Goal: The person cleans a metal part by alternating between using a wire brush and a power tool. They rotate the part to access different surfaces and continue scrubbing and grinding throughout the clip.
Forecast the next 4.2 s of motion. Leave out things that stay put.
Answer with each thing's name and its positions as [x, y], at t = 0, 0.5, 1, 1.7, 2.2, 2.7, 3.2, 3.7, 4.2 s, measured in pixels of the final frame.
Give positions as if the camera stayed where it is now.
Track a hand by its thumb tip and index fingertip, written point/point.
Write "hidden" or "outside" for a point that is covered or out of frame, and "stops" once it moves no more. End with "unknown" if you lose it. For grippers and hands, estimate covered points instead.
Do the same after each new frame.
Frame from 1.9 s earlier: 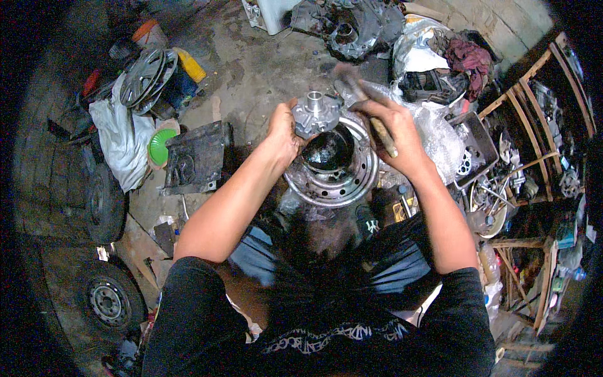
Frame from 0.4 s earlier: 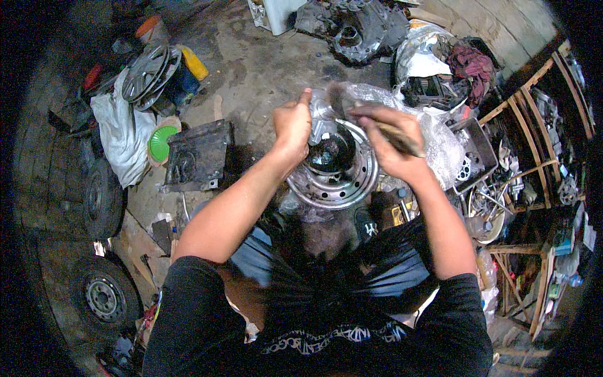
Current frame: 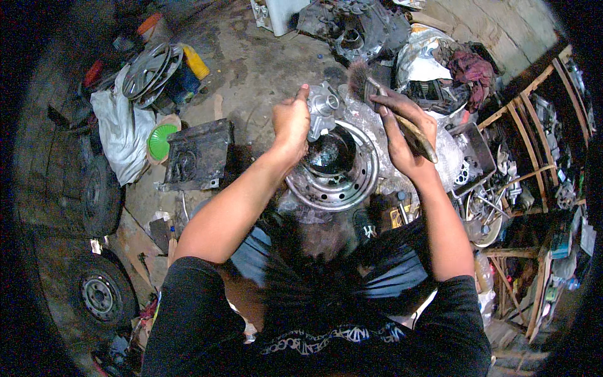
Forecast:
round silver metal housing: [320, 109] [321, 106] [315, 96] [325, 120] [330, 122] [329, 129] [325, 113] [320, 111] [324, 109]
wooden-handled brush: [389, 109] [371, 122] [378, 113] [406, 107] [415, 100] [388, 122] [404, 109] [401, 117] [407, 111]
left hand: [304, 87]/[311, 106] [306, 84]/[306, 108] [321, 95]/[309, 105] [310, 91]/[320, 102] [318, 97]/[330, 104] [324, 101]/[334, 108] [304, 93]/[320, 97] [309, 85]/[324, 93] [306, 88]/[320, 94]
right hand: [384, 111]/[377, 98] [367, 121]/[358, 112] [389, 108]/[374, 101] [396, 114]/[393, 87] [423, 93]/[407, 83] [380, 122]/[369, 107] [389, 112]/[385, 100] [396, 117]/[386, 115] [397, 114]/[395, 104]

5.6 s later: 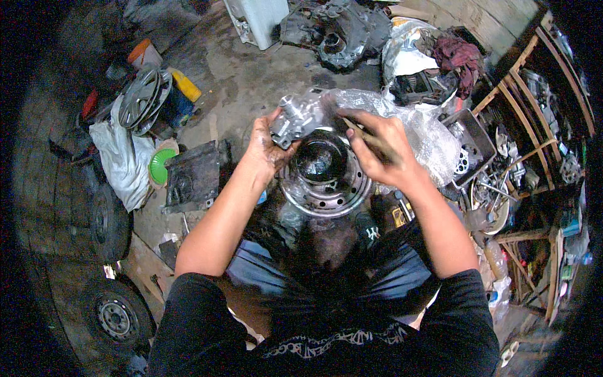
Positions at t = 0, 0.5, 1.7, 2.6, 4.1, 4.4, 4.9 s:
round silver metal housing: [299, 118] [290, 115] [299, 95] [316, 102] [315, 128] [319, 125] [318, 114]
wooden-handled brush: [359, 131] [360, 126] [341, 129] [350, 125] [365, 123] [383, 106] [392, 103]
left hand: [272, 110]/[288, 110] [268, 106]/[282, 108] [276, 96]/[293, 94] [299, 105]/[304, 106] [325, 139]/[315, 127] [328, 140]/[310, 128] [323, 139]/[310, 122]
right hand: [355, 132]/[349, 116] [355, 127]/[347, 111] [341, 134]/[334, 120] [338, 129]/[328, 124] [355, 122]/[345, 107] [372, 99]/[371, 94] [375, 101]/[371, 93]

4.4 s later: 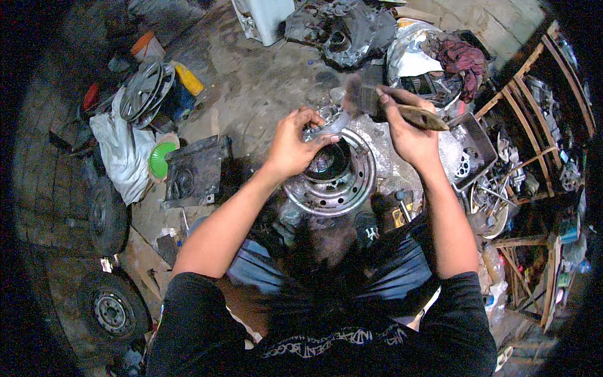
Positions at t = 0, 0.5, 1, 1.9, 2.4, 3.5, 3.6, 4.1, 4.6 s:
round silver metal housing: [326, 123] [326, 112] [324, 111] [324, 111] [321, 111] [342, 136] [343, 140] [341, 138] [345, 144]
wooden-handled brush: [393, 107] [401, 105] [375, 129] [385, 137] [389, 119] [393, 113] [380, 129] [402, 120] [402, 115]
left hand: [334, 139]/[318, 126] [330, 137]/[318, 120] [329, 144]/[325, 128] [328, 143]/[328, 126] [327, 142]/[322, 123] [328, 161]/[341, 151] [329, 161]/[343, 150] [328, 157]/[336, 152] [323, 164]/[335, 159]
right hand: [382, 100]/[381, 95] [385, 103]/[381, 94] [371, 117]/[369, 108] [369, 130]/[365, 116] [377, 116]/[375, 102] [380, 117]/[374, 104] [369, 126]/[364, 118] [391, 113]/[391, 104] [381, 117]/[380, 109]

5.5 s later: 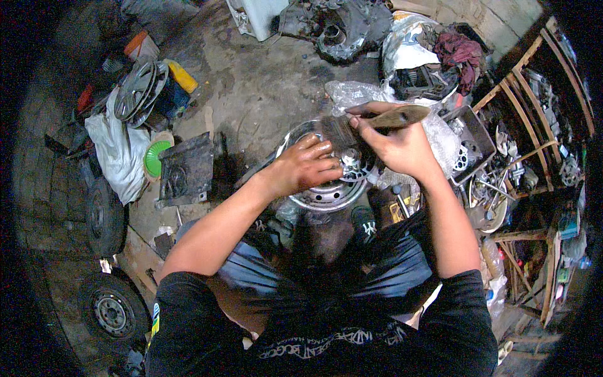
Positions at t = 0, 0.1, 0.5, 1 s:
round silver metal housing: [346, 156] [348, 153] [346, 149] [341, 144]
wooden-handled brush: [372, 123] [381, 115] [382, 114] [388, 102]
left hand: [321, 175]/[340, 171] [320, 174]/[338, 169] [318, 171]/[335, 165] [316, 167]/[330, 160]
right hand: [360, 119]/[362, 110] [363, 114]/[366, 108] [366, 115]/[364, 103] [374, 102]/[370, 83]

